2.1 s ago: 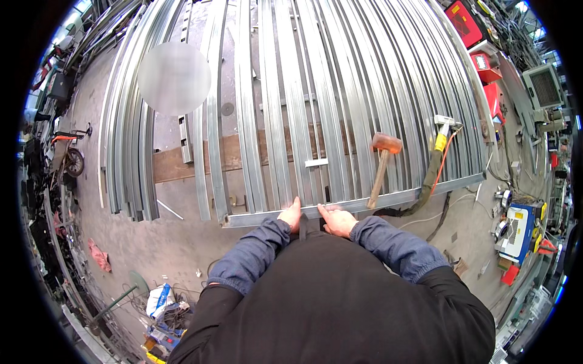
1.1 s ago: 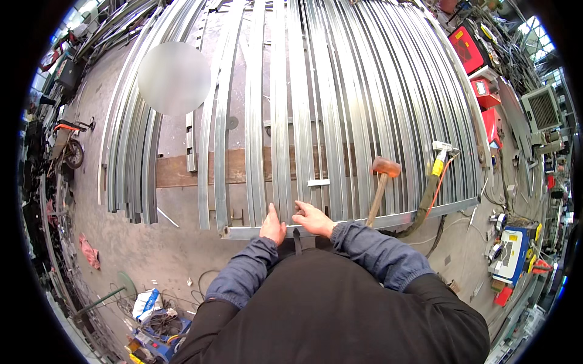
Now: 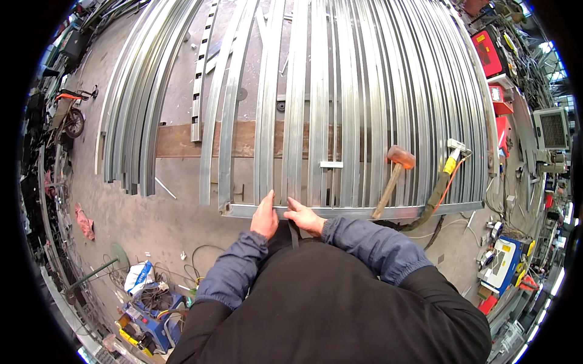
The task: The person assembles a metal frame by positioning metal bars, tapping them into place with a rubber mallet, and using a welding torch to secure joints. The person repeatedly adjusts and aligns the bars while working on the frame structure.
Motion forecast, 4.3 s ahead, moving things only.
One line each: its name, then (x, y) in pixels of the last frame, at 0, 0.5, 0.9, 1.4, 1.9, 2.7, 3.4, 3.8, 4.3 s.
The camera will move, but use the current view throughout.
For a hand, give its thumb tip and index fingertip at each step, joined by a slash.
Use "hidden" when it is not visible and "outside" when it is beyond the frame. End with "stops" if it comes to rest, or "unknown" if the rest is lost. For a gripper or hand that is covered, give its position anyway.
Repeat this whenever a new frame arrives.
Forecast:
left hand: (272, 212)/(270, 192) (269, 233)/(277, 210) (269, 234)/(278, 211) (270, 231)/(278, 207) (272, 229)/(279, 206) (279, 224)/(277, 206) (277, 200)/(249, 178) stops
right hand: (284, 215)/(288, 198) (280, 219)/(283, 204) (278, 218)/(279, 204) (282, 220)/(284, 203) (295, 201)/(302, 189) (227, 235)/(221, 225) (288, 208)/(289, 196) (294, 206)/(295, 195) (385, 190)/(401, 189)

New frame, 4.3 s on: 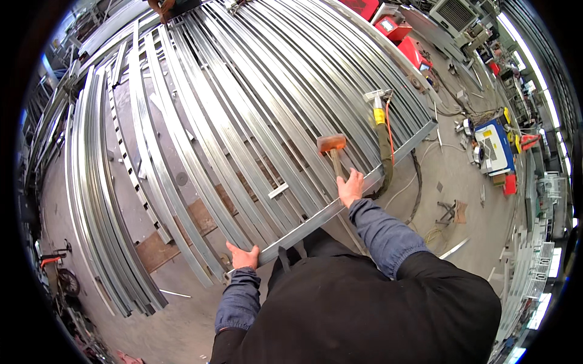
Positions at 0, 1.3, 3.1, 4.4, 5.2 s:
orange rubber mallet with wooden handle: (336, 160) (274, 250) (255, 271) (378, 220) (291, 237)
left hand: (256, 247)/(225, 243) (221, 256)/(230, 239) (216, 243)/(224, 232) (214, 245)/(221, 231) (214, 242)/(218, 226)
right hand: (338, 178)/(350, 168) (280, 259)/(281, 257) (273, 277)/(274, 280) (369, 228)/(354, 230) (297, 250)/(295, 257)

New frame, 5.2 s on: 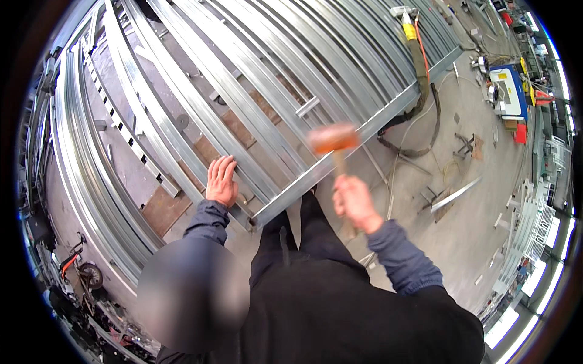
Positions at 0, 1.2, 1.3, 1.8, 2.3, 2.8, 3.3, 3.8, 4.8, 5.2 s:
orange rubber mallet with wooden handle: (340, 160) (370, 146) (357, 154) (340, 170) (326, 164) (344, 153) (340, 161) (336, 164) (341, 170) (345, 172)
left hand: (232, 181)/(235, 160) (234, 182)/(237, 162) (234, 182)/(238, 162) (253, 180)/(250, 162) (275, 180)/(271, 156) (268, 177)/(275, 154) (263, 165)/(276, 147) (263, 163)/(275, 148) (263, 169)/(276, 148) (263, 169)/(275, 148)
right hand: (344, 177)/(340, 187) (367, 168)/(360, 179) (359, 172)/(353, 184) (343, 183)/(340, 194) (334, 174)/(333, 185) (350, 168)/(344, 180) (351, 170)/(345, 182) (343, 175)/(339, 187) (346, 183)/(342, 195) (349, 184)/(345, 197)

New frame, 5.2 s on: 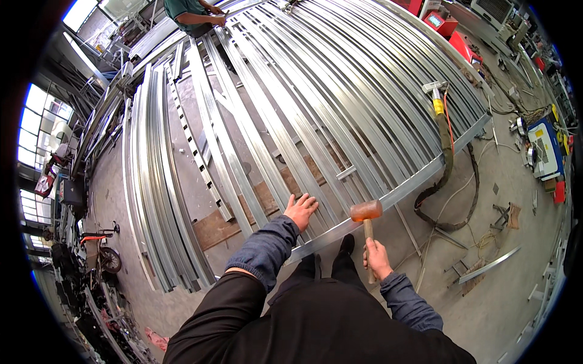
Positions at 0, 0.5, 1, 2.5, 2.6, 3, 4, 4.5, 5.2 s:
orange rubber mallet with wooden handle: (368, 228) (369, 232) (370, 234) (359, 230) (358, 230) (357, 230) (324, 244) (352, 225) (436, 193)
right hand: (370, 238)/(366, 249) (371, 241)/(367, 251) (371, 243)/(366, 254) (362, 242)/(356, 248) (362, 242)/(356, 248) (360, 243)/(356, 251) (336, 263)/(337, 248) (352, 244)/(349, 238) (410, 212)/(399, 211)

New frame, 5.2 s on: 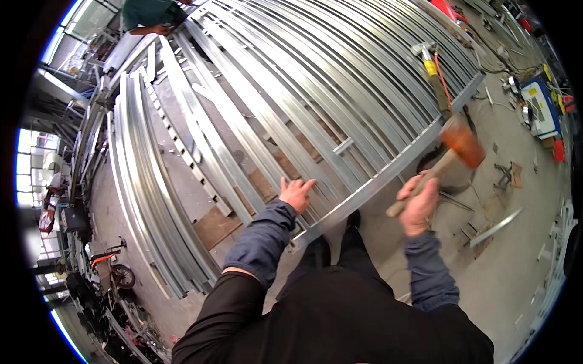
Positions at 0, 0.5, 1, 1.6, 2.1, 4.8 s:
orange rubber mallet with wooden handle: (446, 160) (469, 164) (394, 150) (387, 135) (383, 131) (383, 131)
long thin flat metal strip: (497, 227) (497, 227) (497, 227) (497, 227) (497, 227) (513, 219)
left hand: (307, 198)/(315, 179) (305, 193)/(316, 179) (305, 199)/(313, 181) (293, 249)/(289, 235) (337, 214)/(342, 199) (492, 215)/(487, 210)
right hand: (420, 183)/(408, 182) (443, 179)/(423, 180) (394, 173)/(397, 171) (398, 184)/(406, 167) (425, 263)/(432, 256) (486, 223)/(482, 226)

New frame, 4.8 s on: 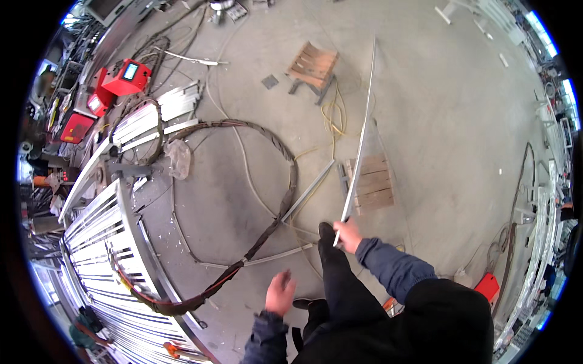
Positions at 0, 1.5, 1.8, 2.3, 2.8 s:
long thin flat metal strip: (363, 146) outside outside outside outside
left hand: (292, 280)/(286, 272) outside outside outside outside
right hand: (332, 224)/(337, 223) (228, 352)/(231, 354) outside outside outside

